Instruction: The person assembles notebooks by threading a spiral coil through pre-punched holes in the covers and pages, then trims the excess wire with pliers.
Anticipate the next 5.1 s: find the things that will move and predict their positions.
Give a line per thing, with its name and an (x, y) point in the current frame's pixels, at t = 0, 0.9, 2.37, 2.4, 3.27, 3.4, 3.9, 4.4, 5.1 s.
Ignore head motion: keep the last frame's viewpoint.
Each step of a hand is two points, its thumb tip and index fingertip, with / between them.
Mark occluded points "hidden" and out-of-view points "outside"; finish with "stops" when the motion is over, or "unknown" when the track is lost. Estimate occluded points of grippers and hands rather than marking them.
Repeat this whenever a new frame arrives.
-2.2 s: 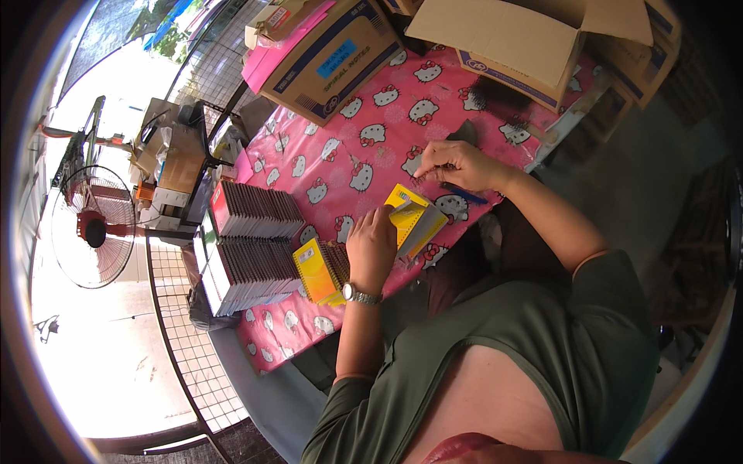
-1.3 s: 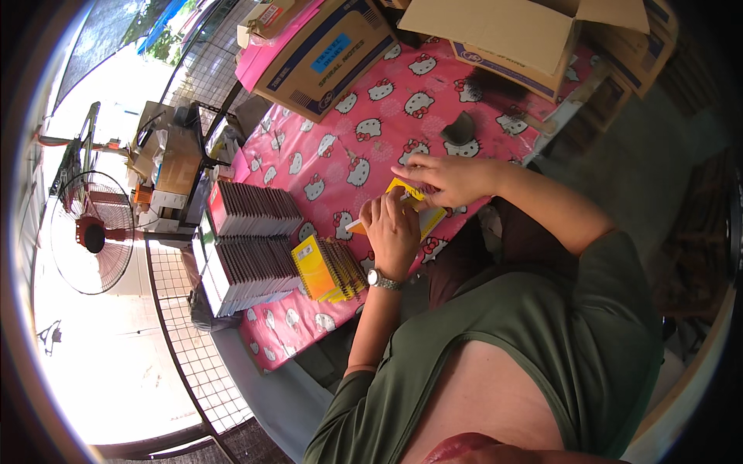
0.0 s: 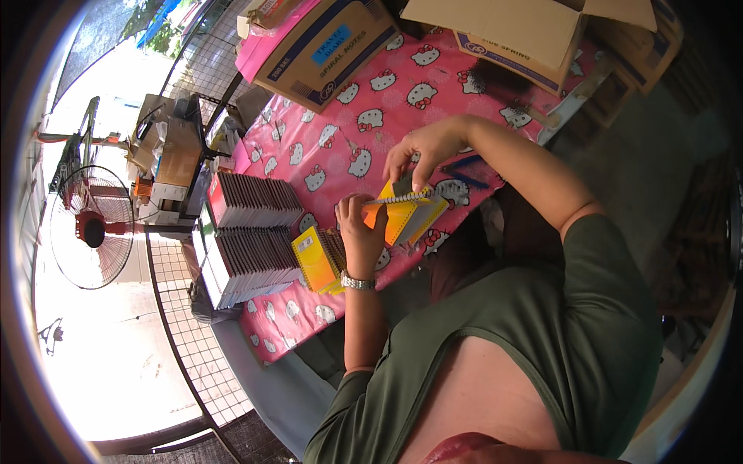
yellow spiral notebook: (397, 211) (398, 202) (326, 226) (321, 238) (315, 260) stops
yellow spiral notebook: hidden (389, 220) (389, 220) (389, 220) (402, 197) (404, 199) (406, 201) (397, 201) (393, 204)
small dark green pad: (404, 183) (440, 128) (448, 126) (448, 126) (448, 126) (448, 126) (448, 126) (448, 126) (416, 142)
blue-handled pliers: (463, 172) (463, 172) (428, 192) (440, 184) (475, 181) stops
wire spiral coil: hidden hidden hidden hidden hidden (478, 87) (398, 184) (405, 189) (394, 194)
left hand: (377, 207)/(368, 197) (373, 207)/(367, 201) (305, 232)/(303, 219) (292, 236)/(291, 222) (410, 218)/(406, 203) (396, 212)/(395, 198) (397, 197)/(389, 193) (404, 195)/(397, 180) (396, 202)/(384, 192)
right hand: (419, 192)/(398, 189) (434, 145)/(430, 116) (444, 209)/(433, 176) (453, 199)/(443, 164) (491, 92)/(485, 83) (489, 97)/(480, 81) (416, 178)/(390, 178) (415, 183)/(403, 170) (421, 158)/(410, 142)

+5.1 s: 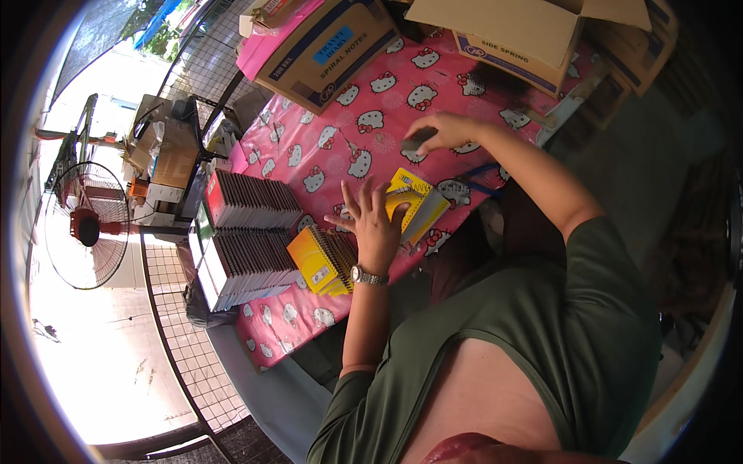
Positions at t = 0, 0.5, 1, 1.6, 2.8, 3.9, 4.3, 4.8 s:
yellow spiral notebook: (398, 198) (403, 200) (401, 204) (394, 183) (306, 257) stops
yellow spiral notebook: hidden hidden hidden (401, 209) (401, 209) (401, 202) (390, 198) (391, 198)
small dark green pad: (418, 140) (421, 163) (402, 171) (453, 127) stops
wire spiral coil: (396, 191) (402, 190) (398, 190) (385, 175) (325, 250) hidden hidden hidden
left hand: (397, 199)/(386, 189) (398, 199)/(386, 186) (382, 202)/(372, 191) (371, 197)/(366, 192) (297, 280)/(291, 275) (382, 198)/(382, 188) (406, 185)/(388, 185) (406, 184)/(389, 185)
right hand: (423, 156)/(411, 140) (426, 157)/(402, 169) (414, 183)/(395, 173) (460, 155)/(461, 123) (476, 186)/(472, 164) (433, 167)/(419, 157) (427, 169)/(413, 165) (435, 171)/(418, 171)

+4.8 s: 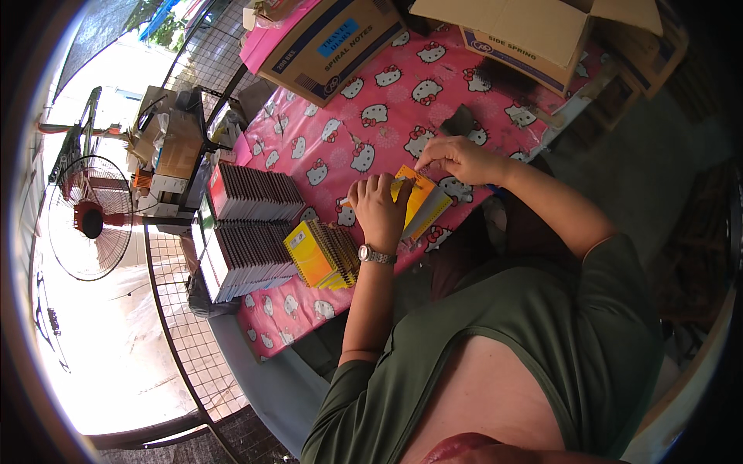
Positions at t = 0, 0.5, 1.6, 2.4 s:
yellow spiral notebook: (392, 194) (391, 193) (405, 199) (406, 201)
small dark green pad: (457, 121) (457, 121) (419, 165) (408, 161)
left hand: (408, 181)/(391, 181) (411, 181)/(392, 179) (411, 196)/(400, 185) (390, 193)/(381, 184)
right hand: (437, 167)/(419, 168) (433, 170)/(415, 168) (433, 165)/(410, 166) (419, 169)/(403, 164)

